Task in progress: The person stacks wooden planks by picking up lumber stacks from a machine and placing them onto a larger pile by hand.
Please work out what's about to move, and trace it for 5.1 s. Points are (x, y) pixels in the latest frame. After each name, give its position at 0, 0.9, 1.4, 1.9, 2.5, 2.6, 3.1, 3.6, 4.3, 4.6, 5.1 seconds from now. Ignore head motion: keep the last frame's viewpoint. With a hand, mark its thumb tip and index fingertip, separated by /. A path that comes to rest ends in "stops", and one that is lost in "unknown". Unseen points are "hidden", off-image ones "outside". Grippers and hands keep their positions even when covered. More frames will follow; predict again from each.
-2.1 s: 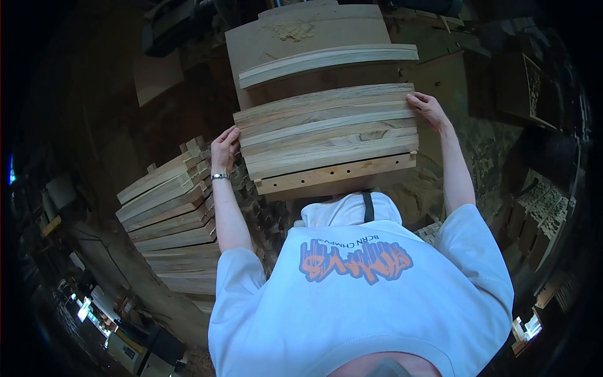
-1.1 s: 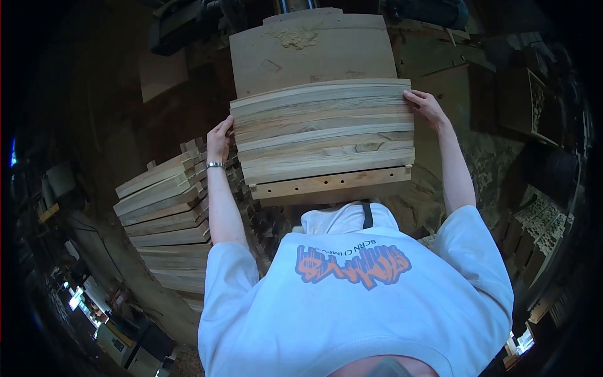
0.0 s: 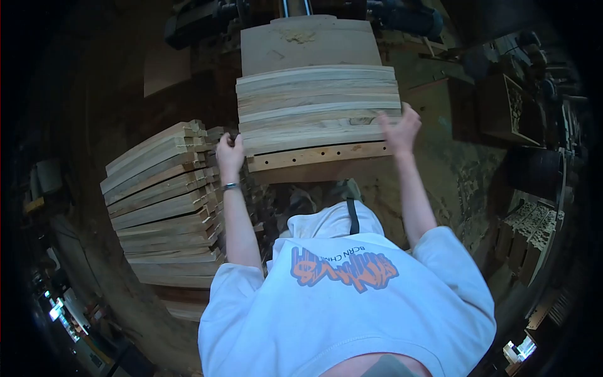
sliding wooden saw table: (317, 87) (308, 27) (304, 2) outside outside outside (311, 61) (304, 86) stops
bundle of pale curved planks: (317, 90) (308, 26) outside outside outside outside (313, 60) (314, 86) (327, 110) (349, 204) (375, 320)
bundle of curved planks with dark knot: (320, 129) (313, 47) (307, 11) outside outside (304, 7) (317, 92) (324, 127) (356, 131) (312, 116) (311, 257)
left hand: (242, 134)/(234, 130) (312, 10)/(303, 5) outside outside outside outside (323, 57)/(319, 40) (328, 93)/(319, 59) (342, 104)/(332, 69) (361, 249)/(323, 189) (396, 330)/(371, 337)
right hand: (384, 115)/(405, 112) (293, 55)/(304, 37) (287, 19)/(298, 5) (287, 4)/outside (286, 7)/outside (286, 16)/outside (301, 105)/(314, 82) (373, 63)/(388, 59) (337, 140)/(327, 113) (337, 116)/(325, 96) (334, 246)/(307, 237)

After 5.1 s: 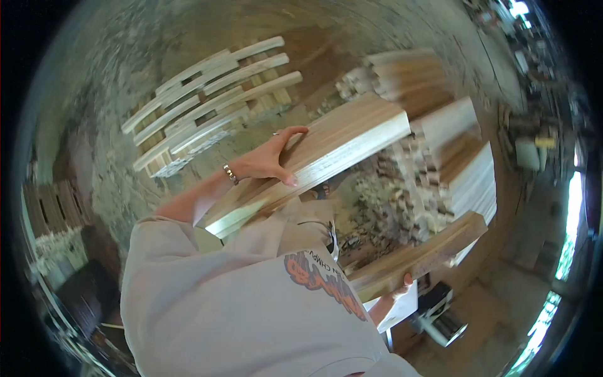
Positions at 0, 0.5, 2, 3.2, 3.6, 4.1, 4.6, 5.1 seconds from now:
bundle of pale curved planks: (306, 162) (245, 75) (248, 77) (344, 80) (344, 80) (344, 80) (344, 80) hidden
bundle of curved planks with dark knot: (416, 258) (337, 59) (275, 66) (352, 74) (352, 74) (352, 74) (352, 74) hidden
bundle of curved wooden planks: hidden hidden hidden (473, 184) (473, 184) (473, 176) (465, 156) (454, 147)
left hand: (296, 184)/(306, 130) (252, 72)/(230, 59) (253, 28)/(248, 32) (458, 157)/(465, 148) (464, 199)/(470, 175) (475, 182)/(473, 161) (462, 175)/(476, 148) (458, 165)/(476, 140)
right hand: (407, 277)/(410, 260) (338, 78)/(348, 69) (308, 109)/(302, 116) (425, 194)/(420, 194) (455, 208)/(458, 226) (465, 192)/(469, 206) (460, 208)/(469, 228) (465, 194)/(472, 212)

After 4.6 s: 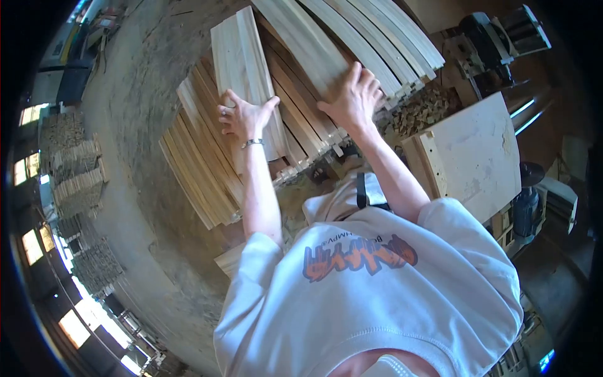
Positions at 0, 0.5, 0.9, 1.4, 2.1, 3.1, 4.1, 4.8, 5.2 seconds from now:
bundle of curved wooden planks: (247, 87) (243, 115) (235, 138) (488, 168) stops
bundle of curved wooden planks: (316, 52) (315, 70) (406, 161) (478, 196) (454, 189) (447, 183) stops
left hand: (275, 101)/(224, 92) (261, 124)/(213, 106) (232, 176)/(245, 157) (497, 219)/(514, 162) (492, 158)/(504, 148) (443, 115)/(439, 113) (445, 111)/(440, 107) (462, 106)/(455, 103) (460, 104)/(456, 104)
right hand: (326, 101)/(361, 67) (302, 88)/(331, 55) (407, 222)/(427, 176) (468, 208)/(488, 189) (468, 237)/(460, 237) (470, 233)/(464, 232) (477, 232)/(473, 228) (492, 221)/(484, 219) (486, 225)/(480, 224)

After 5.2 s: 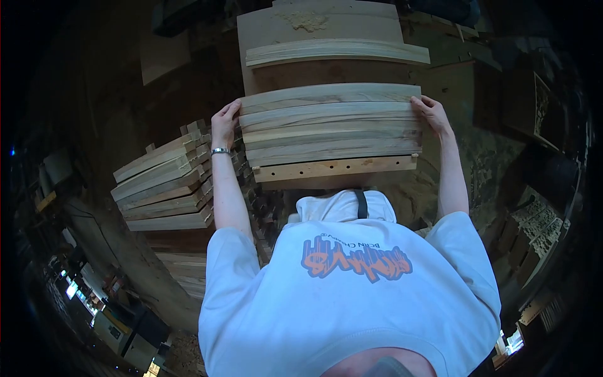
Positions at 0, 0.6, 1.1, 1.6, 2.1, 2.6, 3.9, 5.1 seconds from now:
sliding wooden saw table: (326, 80) (326, 80) (326, 80) (326, 80) (326, 80) (326, 80) outside outside
bundle of curved wooden planks: (334, 53) (331, 53) (329, 88) (329, 90) (328, 92) (328, 92) outside outside
bundle of curved wooden planks: (332, 137) (332, 137) (332, 137) (332, 137) (331, 134) (332, 125) (311, 5) outside
left hand: (236, 101)/(240, 99) (237, 59)/(241, 63) (234, 90)/(238, 87) (238, 110)/(241, 105) (246, 145)/(248, 138) (250, 158)/(251, 151) outside outside
right hand: (412, 98)/(410, 97) (416, 50)/(413, 56) (411, 84)/(409, 84) (412, 106)/(409, 104) (415, 119)/(410, 116) (415, 126)/(410, 124) (294, 17)/outside outside

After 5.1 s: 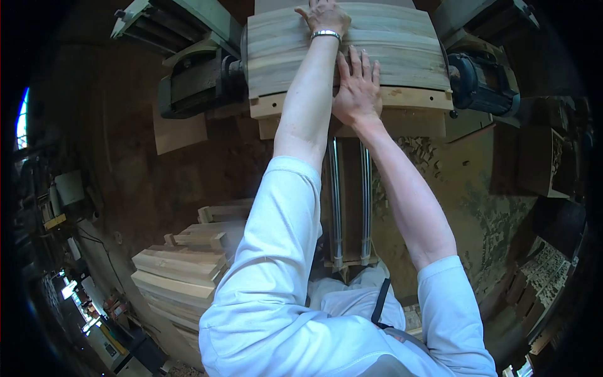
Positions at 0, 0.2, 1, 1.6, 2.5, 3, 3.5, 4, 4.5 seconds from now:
sliding wooden saw table: (344, 42) (349, 71) (349, 224) stops
bundle of curved wooden planks: (343, 30) (350, 65) (359, 238) (376, 254) outside outside (360, 368) (360, 360) (358, 363)
bundle of curved wooden planks: (349, 73) (356, 117) (357, 279) (365, 285) (314, 358) outside (343, 370) stops
left hand: (337, 11)/outside (346, 46)/(337, 35) (367, 253)/(369, 221) (351, 267)/(371, 209) outside outside (355, 362)/(368, 363) (357, 357)/(374, 355) (355, 359)/(365, 355)
right hand: (322, 85)/(343, 51) (326, 138)/(352, 100) (430, 229)/(444, 227) (365, 294)/(372, 273) (343, 362)/(317, 341) outside (345, 362)/(331, 363) (346, 361)/(334, 359) (346, 364)/(335, 358)

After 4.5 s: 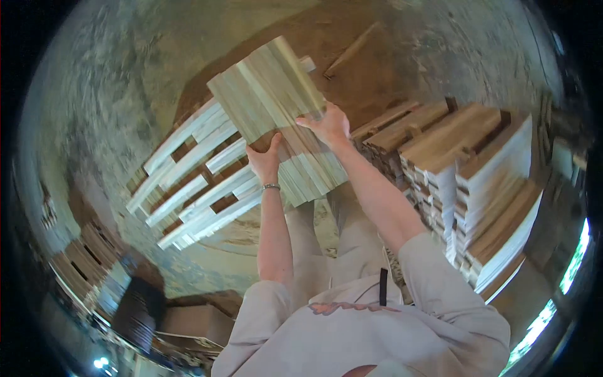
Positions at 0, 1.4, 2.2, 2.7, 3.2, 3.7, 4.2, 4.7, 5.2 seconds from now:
bundle of curved wooden planks: (264, 132) (481, 346) (481, 346) (481, 346) (481, 346) hidden hidden hidden hidden
bundle of curved wooden planks: (303, 108) (487, 338) (487, 338) (487, 338) hidden hidden hidden hidden hidden
bundle of curved wooden planks: hidden (489, 272) (493, 269) (495, 268) (497, 264) (491, 259) (452, 337) (393, 331) (389, 330)
bundle of curved wooden planks: hidden (488, 302) (487, 303) (490, 312) (487, 307) (473, 313) (402, 350) (399, 349) (398, 334)
left hand: (277, 135)/(252, 142) (499, 254)/(504, 235) (488, 297)/(501, 281) (481, 301)/(500, 284) (483, 299)/(506, 281) (486, 293)/(508, 278) (455, 362)/(463, 354) (395, 344)/(388, 354) (436, 320)/(439, 313)
right hand: (298, 122)/(323, 106) (485, 303)/(477, 309) (482, 304)/(479, 310) (473, 314)/(474, 319) (469, 312)/(472, 317) (472, 313)/(471, 316) (401, 346)/(410, 349) (396, 347)/(397, 353) (352, 351)/(352, 345)

